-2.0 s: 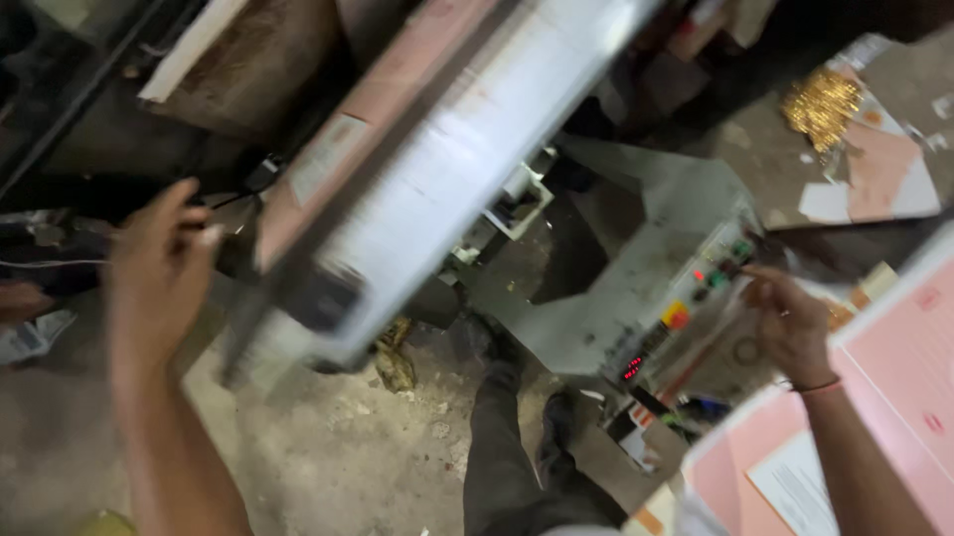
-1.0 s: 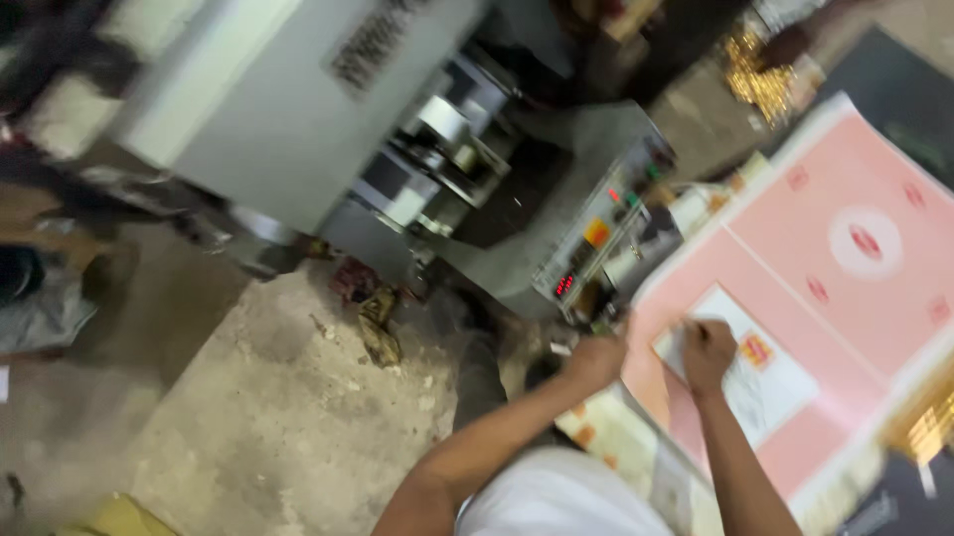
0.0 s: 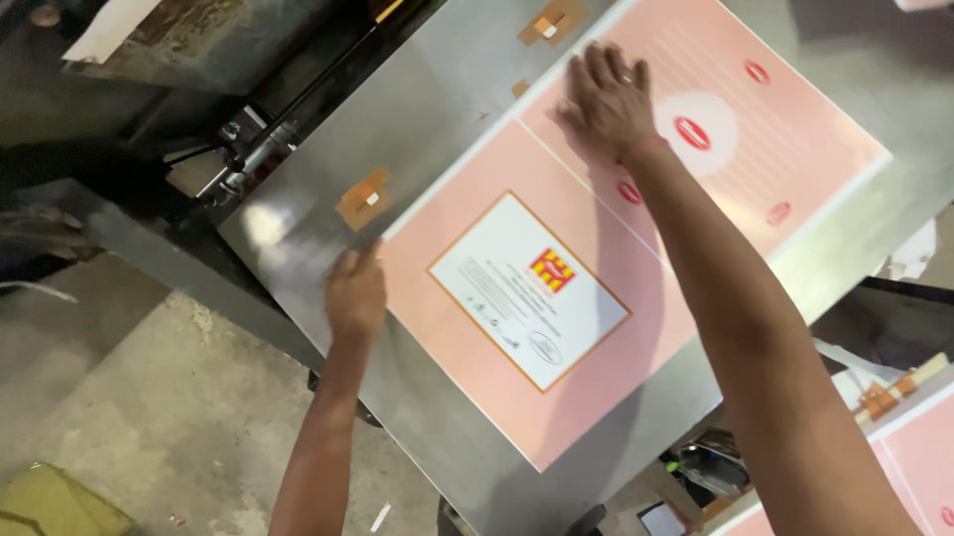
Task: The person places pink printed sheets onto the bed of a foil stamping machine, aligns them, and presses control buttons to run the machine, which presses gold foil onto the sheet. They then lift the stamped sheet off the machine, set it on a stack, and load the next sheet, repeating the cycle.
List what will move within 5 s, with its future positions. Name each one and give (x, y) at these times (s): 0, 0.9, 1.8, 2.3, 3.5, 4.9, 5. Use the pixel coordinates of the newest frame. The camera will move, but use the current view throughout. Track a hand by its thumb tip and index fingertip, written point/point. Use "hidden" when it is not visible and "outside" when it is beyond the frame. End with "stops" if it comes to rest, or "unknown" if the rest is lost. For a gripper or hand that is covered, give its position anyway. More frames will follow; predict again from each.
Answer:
pink printed sheet: (626, 223) hidden hidden outside hidden hidden hidden
pink printed sheet: (909, 476) (909, 476) (804, 368) (794, 308) hidden (504, 12) (504, 12)
pink printed sheet: hidden hidden hidden outside outside (798, 370) (799, 342)
left hand: (376, 267)/(379, 241) (119, 269)/(137, 241) (630, 372)/(657, 347) (493, 319)/(523, 283) (128, 166)/(144, 124) (599, 375)/(622, 355) (527, 320)/(549, 295)
right hand: (557, 113)/(579, 62) (686, 389)/(683, 371) (720, 321)/(722, 329) (835, 144)/(926, 77) (756, 353)/(748, 330) (903, 233)/outside (871, 169)/outside

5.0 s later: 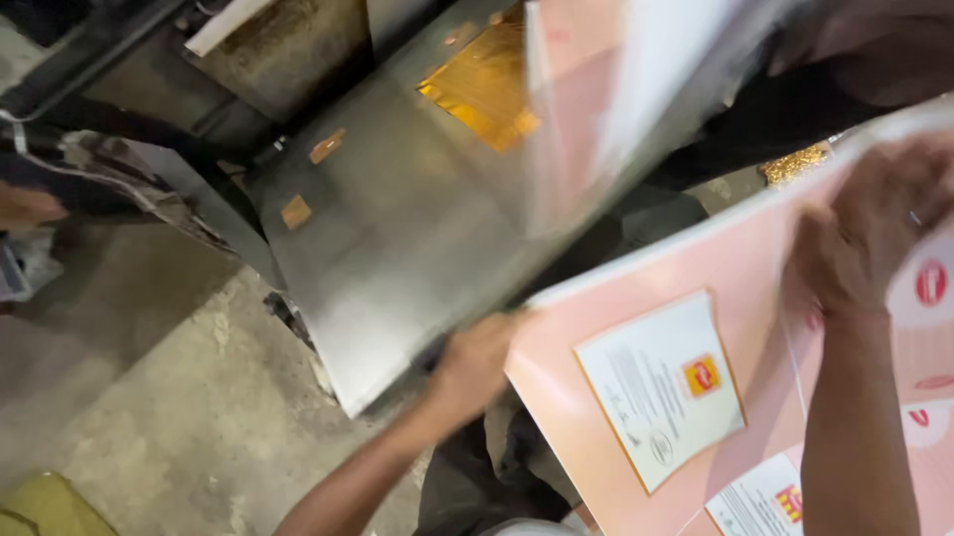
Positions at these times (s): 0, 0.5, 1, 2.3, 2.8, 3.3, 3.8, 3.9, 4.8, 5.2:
pink printed sheet: (760, 350) (571, 265) (460, 201) hidden (672, 46) hidden hidden hidden hidden hidden
pink printed sheet: (909, 469) (909, 469) (909, 469) (804, 403) (711, 275) (538, 218) (392, 112) stops
pink printed sheet: hidden hidden hidden hidden (839, 448) (839, 448) (839, 448) (839, 448) (839, 448) (820, 442)
left hand: (511, 342)/(531, 317) (351, 309)/(356, 288) (287, 236)/(257, 216) (644, 408)/(676, 391) (468, 313)/(488, 281) (346, 312)/(350, 287) (220, 217)/(225, 201) (138, 201)/(152, 185) (595, 409)/(595, 365) (612, 440)/(647, 419)
right hand: (810, 202)/(872, 155) (526, 159)/(533, 114) (686, 127)/(701, 117) (754, 362)/(754, 371) (709, 179)/(761, 110) (510, 177)/(524, 148) (698, 293)/(716, 304) (688, 353)/(687, 348) (658, 375)/(659, 363) (832, 308)/(889, 282)

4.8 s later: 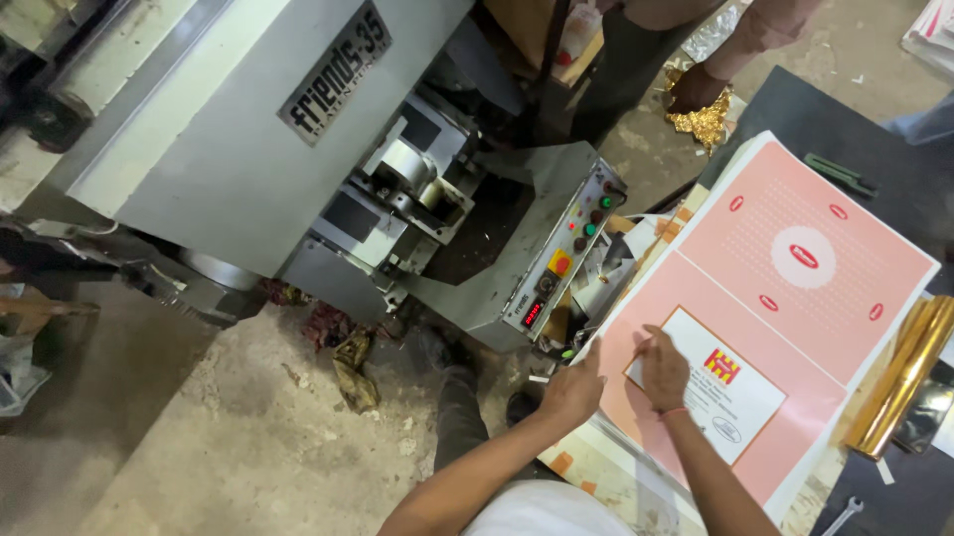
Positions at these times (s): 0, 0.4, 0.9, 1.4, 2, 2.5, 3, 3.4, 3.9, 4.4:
pink printed sheet: (760, 320) (745, 310) (589, 193) (485, 220) hidden hidden hidden (321, 140) hidden hidden
pink printed sheet: hidden hidden (762, 300) (762, 300) (762, 300) (762, 300) (760, 327) (545, 154) (504, 189) (402, 188)
left hand: (600, 385)/(589, 344) (602, 393)/(626, 361) (439, 318)/(444, 293) (311, 341)/(305, 321) (150, 328)/(149, 298) (544, 417)/(531, 364) (584, 414)/(615, 389) (448, 340)/(461, 300) (378, 337)/(377, 313) (271, 289)/(264, 275)
right hand: (648, 335)/(646, 323) (774, 219)/(816, 183) (563, 173)/(566, 127) (454, 185)/(448, 155) (675, 385)/(672, 386) (591, 360)/(594, 360) (707, 323)/(716, 302) (650, 128)/(675, 66) (491, 169)/(497, 137) unknown

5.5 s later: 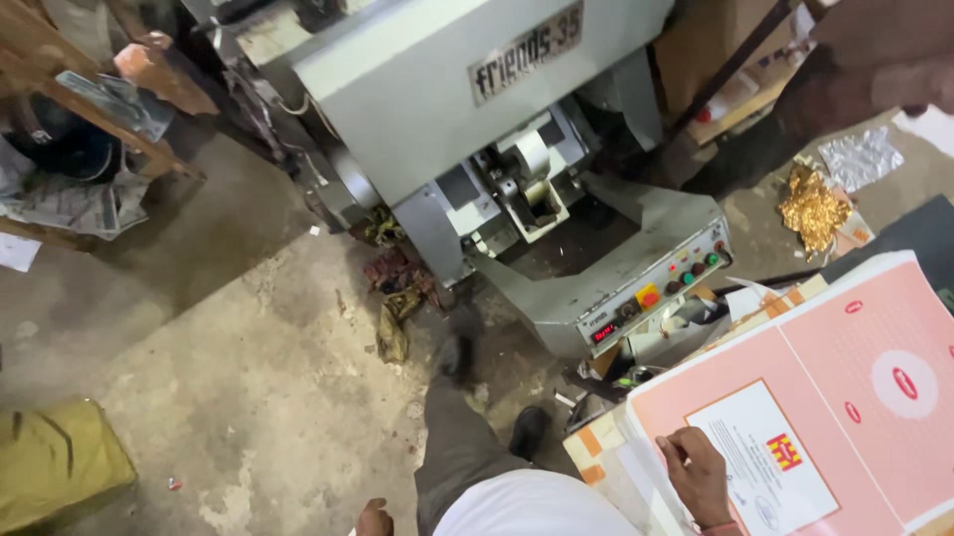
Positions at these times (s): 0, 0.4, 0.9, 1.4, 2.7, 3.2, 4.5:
pink printed sheet: (465, 121) (412, 32) (412, 32) (412, 32) (412, 32) (574, 152) (525, 197)
left hand: (388, 486)/(387, 472) (256, 255)/(229, 242) (62, 17)/outside outside (400, 307)/(382, 277) (447, 262)/(431, 233) (392, 259)/(378, 233)
right hand: (662, 441)/(671, 445) (622, 437)/(626, 436) outside outside (601, 295)/(616, 263) (561, 301)/(583, 269) (568, 357)/(589, 329)

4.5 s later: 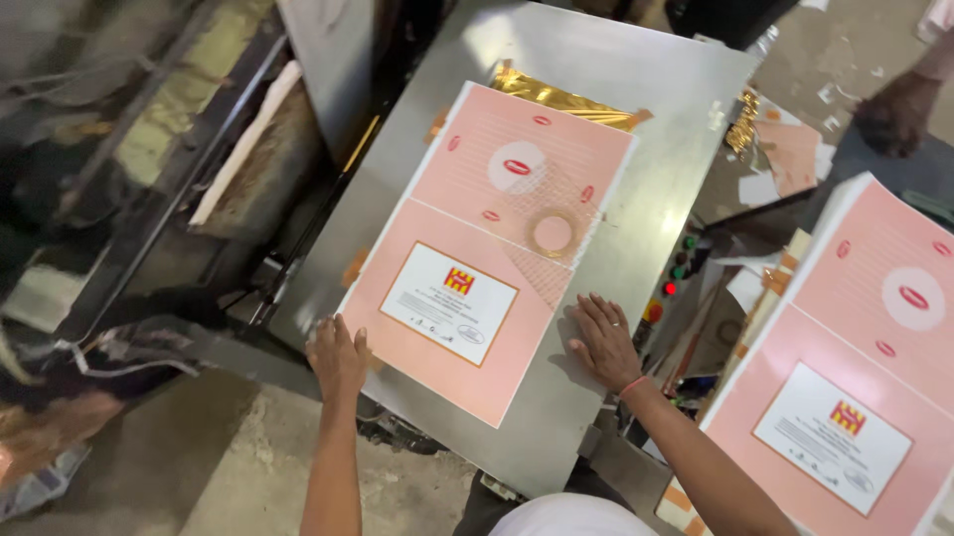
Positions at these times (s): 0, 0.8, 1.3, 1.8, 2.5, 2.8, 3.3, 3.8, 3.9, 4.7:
pink printed sheet: (857, 365) (857, 365) (857, 365) (857, 365) (857, 365) (857, 365) (825, 339) (633, 243) (587, 242) (352, 184)
left hand: (365, 328)/(337, 310) (524, 497)/(532, 456) (474, 383)/(492, 341) (559, 392)/(543, 362) (584, 387)/(556, 340) (593, 368)/(572, 331) (636, 406)/(657, 378) (447, 334)/(447, 311) (410, 353)/(409, 330) (202, 327)/(191, 295)
right hand: (574, 337)/(580, 302) (598, 274)/(642, 260) (597, 258)/(586, 246) (704, 417)/(702, 408) (623, 398)/(630, 397) (623, 366)/(626, 366) (791, 190)/(830, 141) (558, 177)/(556, 138) (502, 182)/(500, 142) (755, 294)/(759, 295)

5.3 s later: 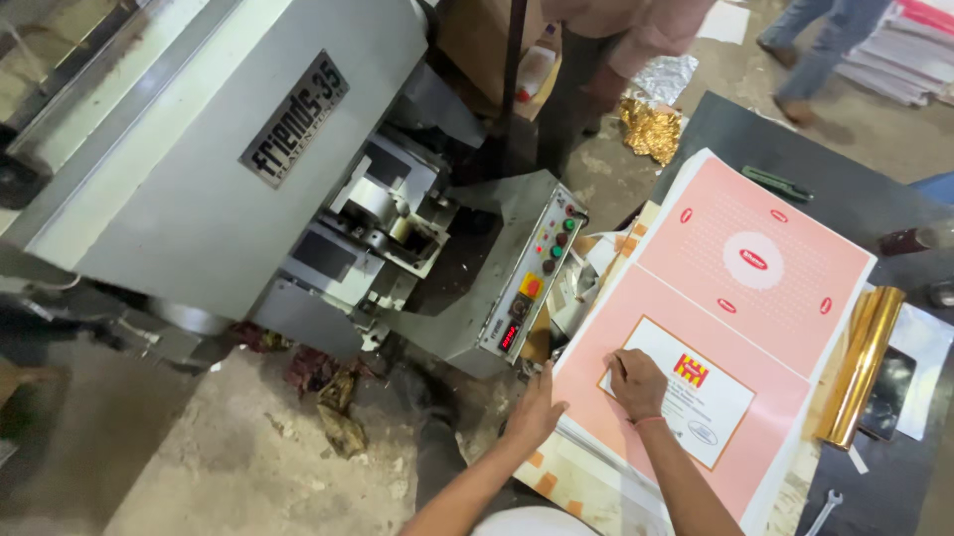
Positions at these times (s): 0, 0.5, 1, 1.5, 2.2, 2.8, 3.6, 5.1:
pink printed sheet: (715, 328) (716, 290) (511, 194) (450, 233) hidden hidden (330, 146) hidden
pink printed sheet: hidden hidden (734, 314) (734, 314) (734, 314) (734, 314) (635, 267) hidden
left hand: (566, 409)/(544, 361) (599, 384)/(617, 354) (417, 366)/(422, 332) (318, 391)/(318, 367) (102, 347)/(117, 323) (567, 428)/(543, 374) (480, 388)/(496, 356) (175, 352)/(178, 327)
right hand: (612, 354)/(614, 355) (678, 301)/(684, 287) (575, 169)/(590, 115) (426, 217)/(429, 184) (692, 348)/(686, 340) (608, 377)/(613, 380) (684, 167)/(716, 104) (655, 452)/(654, 446)

